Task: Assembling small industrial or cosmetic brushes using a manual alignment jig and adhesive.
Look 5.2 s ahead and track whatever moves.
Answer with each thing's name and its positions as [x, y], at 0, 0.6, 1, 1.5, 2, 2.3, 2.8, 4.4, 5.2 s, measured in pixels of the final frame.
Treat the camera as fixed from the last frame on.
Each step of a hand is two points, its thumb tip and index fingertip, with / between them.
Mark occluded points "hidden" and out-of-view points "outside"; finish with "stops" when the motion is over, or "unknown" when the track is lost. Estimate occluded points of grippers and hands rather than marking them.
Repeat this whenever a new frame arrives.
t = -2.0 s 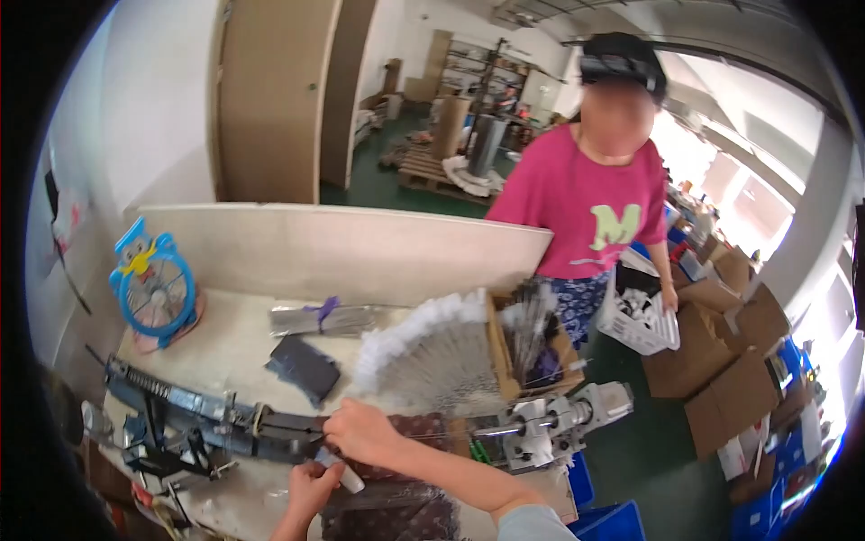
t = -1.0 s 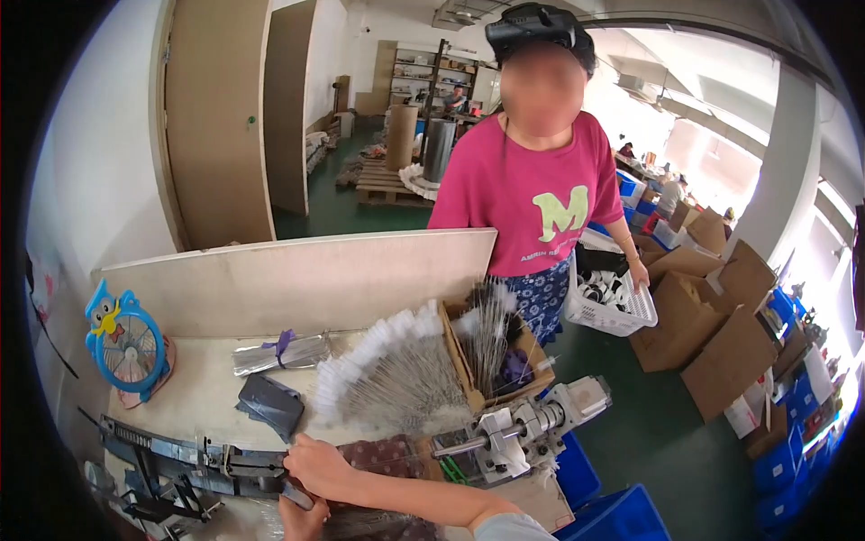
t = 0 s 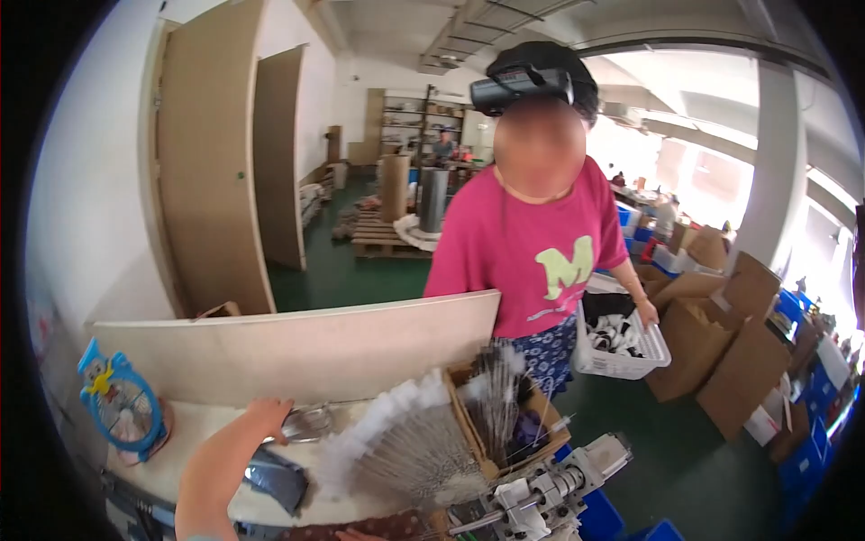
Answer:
left hand: [283, 446]/[285, 410] [262, 434]/[261, 406] [258, 428]/[256, 402] [215, 517]/[205, 517] outside outside outside outside [348, 538]/outside
right hand: outside outside/[336, 539] outside outside outside outside outside outside [379, 527]/[371, 519]

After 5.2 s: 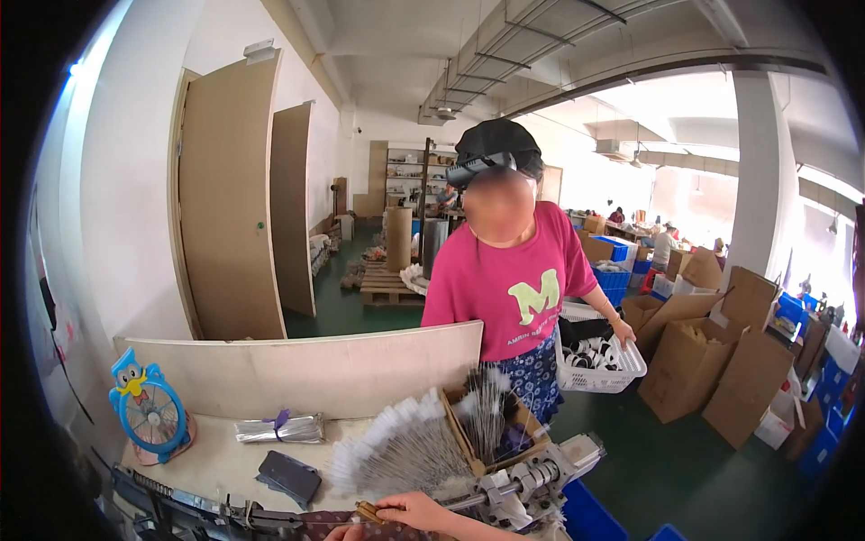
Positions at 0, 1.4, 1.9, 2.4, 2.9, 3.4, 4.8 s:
small brass bristle holder: [369, 513] [337, 522] [339, 524] [328, 527] stops
left hand: [352, 525]/[360, 529] [331, 530]/[339, 535] [310, 526]/[336, 528] [321, 529]/[330, 525] [328, 530]/[331, 526] [327, 532]/[331, 528] [314, 529]/[326, 523]
right hand: [380, 515]/[373, 510] [342, 521]/[339, 515] [338, 521]/[338, 517] [338, 529]/[327, 517] [345, 531]/[333, 516] [341, 531]/[328, 518] [339, 526]/[330, 513]

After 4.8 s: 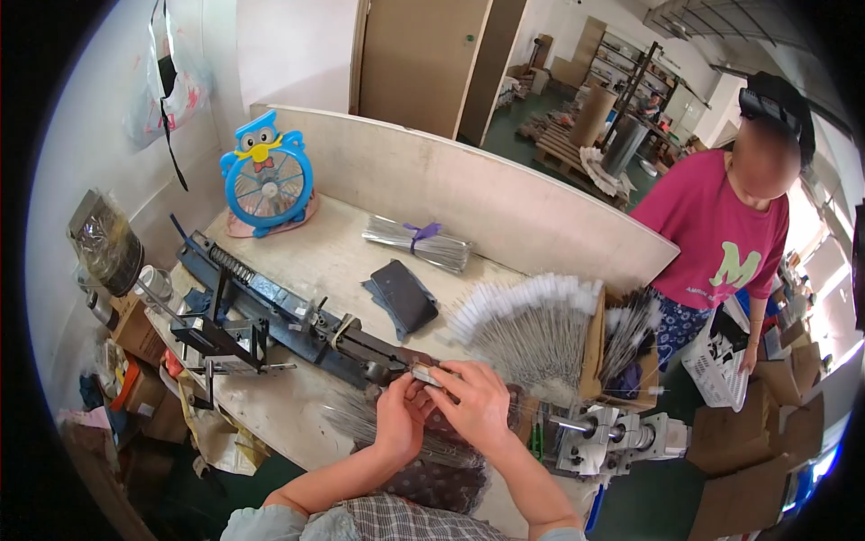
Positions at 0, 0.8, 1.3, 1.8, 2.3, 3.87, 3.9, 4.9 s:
thin wire brush: hidden [506, 419] [506, 419] [506, 419] [506, 419] [543, 397] [542, 395] hidden
left hand: [402, 376]/[419, 375] [407, 391]/[404, 378] [226, 374]/[240, 377] [275, 398]/[291, 392] [380, 372]/[379, 392] [455, 417]/[456, 412] [460, 420]/[461, 416] [457, 353]/[455, 353]
right hand: [438, 389]/[439, 371] [451, 434]/[454, 426] [456, 457]/[465, 455] [459, 460]/[468, 460] [466, 466]/[465, 456] [535, 409]/[537, 408] [535, 407]/[536, 405] [526, 399]/[527, 393]

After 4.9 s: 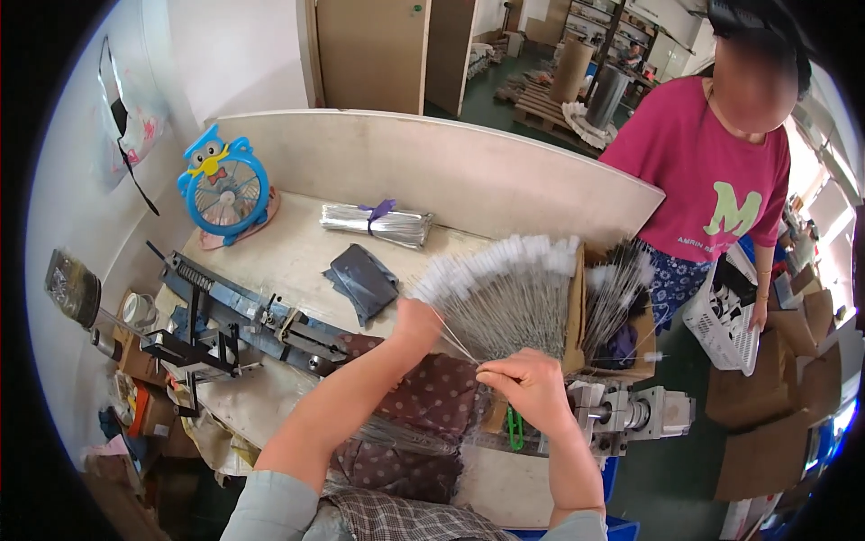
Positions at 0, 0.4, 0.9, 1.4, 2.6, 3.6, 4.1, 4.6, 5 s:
white jig lever handle: [327, 391] [327, 391] [379, 407] hidden [345, 389] hidden hidden hidden hidden
small brass bristle holder: [384, 374] [384, 374] [384, 374] [384, 374] [377, 391] [409, 402] [373, 354] [379, 364] [371, 362]
thin wire brush: [462, 349] [428, 375] [402, 366] [415, 380] [396, 371] [403, 366] [407, 363] [407, 369] hidden
left hand: [425, 328]/[424, 329] [406, 408]/[404, 413] [348, 375]/[353, 398] [354, 383]/[353, 374] [239, 370]/[249, 375] [371, 372]/[380, 372] [367, 364]/[377, 372] [347, 356]/[379, 362] [358, 364]/[373, 366]
right hand: [483, 376]/[486, 369] [429, 373]/[432, 365] [366, 357]/[368, 352] [383, 410]/[381, 401] [393, 398]/[390, 380] [425, 399]/[422, 386] [386, 358]/[388, 351] [384, 366]/[387, 354] [380, 373]/[379, 352]

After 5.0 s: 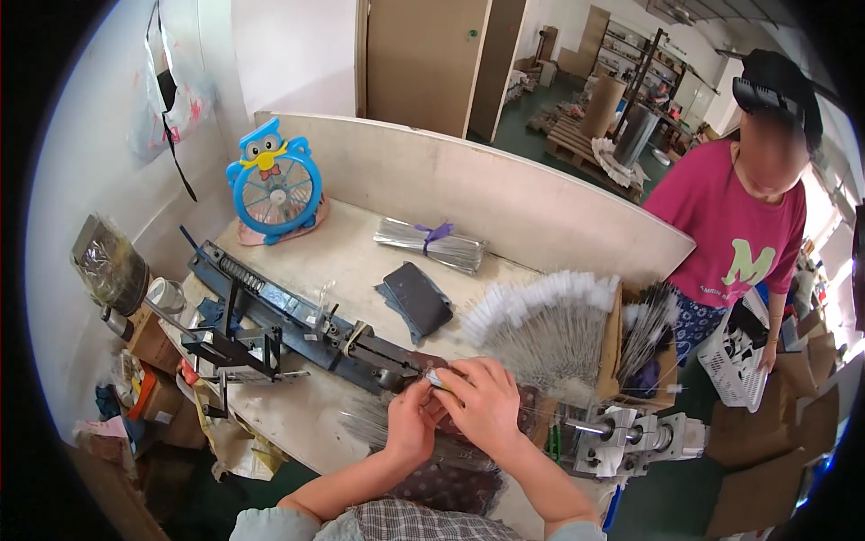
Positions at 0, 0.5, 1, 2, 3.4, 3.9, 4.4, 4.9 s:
thin wire brush: hidden hidden hidden hidden [465, 391] [508, 408] stops
left hand: [420, 381]/[434, 384] [436, 385]/[441, 384] [429, 384]/[436, 382] [435, 385]/[442, 383] [406, 373]/[429, 383] [396, 385]/[426, 387] [238, 376]/[253, 370] [261, 398]/[274, 395]
right hand: [443, 391]/[446, 371] [459, 397]/[458, 381] [452, 397]/[451, 380] [454, 395]/[453, 378] [473, 398]/[478, 384] [464, 414]/[466, 399] [473, 464]/[478, 461] [481, 462]/[487, 459]

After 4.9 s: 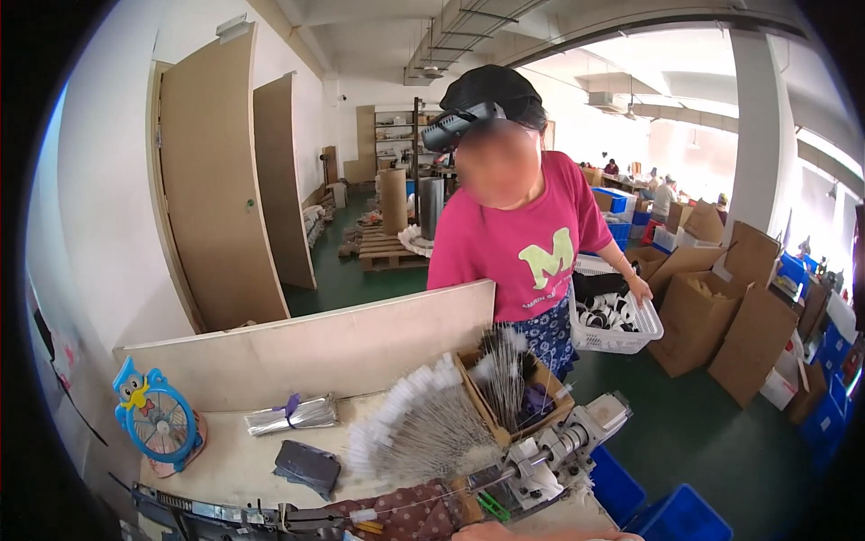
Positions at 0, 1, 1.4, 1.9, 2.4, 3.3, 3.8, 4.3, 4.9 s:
thin wire brush: [403, 504] [403, 504] [398, 499] [433, 457] hidden hidden hidden hidden hidden
thin wire brush stem: hidden hidden hidden hidden [451, 468] [399, 498] [368, 506] [390, 505] [374, 507]
left hand: outside outside [457, 486]/[460, 474] [449, 487]/[450, 471] outside outside outside outside [281, 536]/[315, 540]
right hand: outside outside outside outside/[478, 531] [463, 470]/[461, 464] [403, 504]/[402, 500] [374, 509]/[372, 504] [343, 521]/[342, 517] [339, 517]/[338, 512]

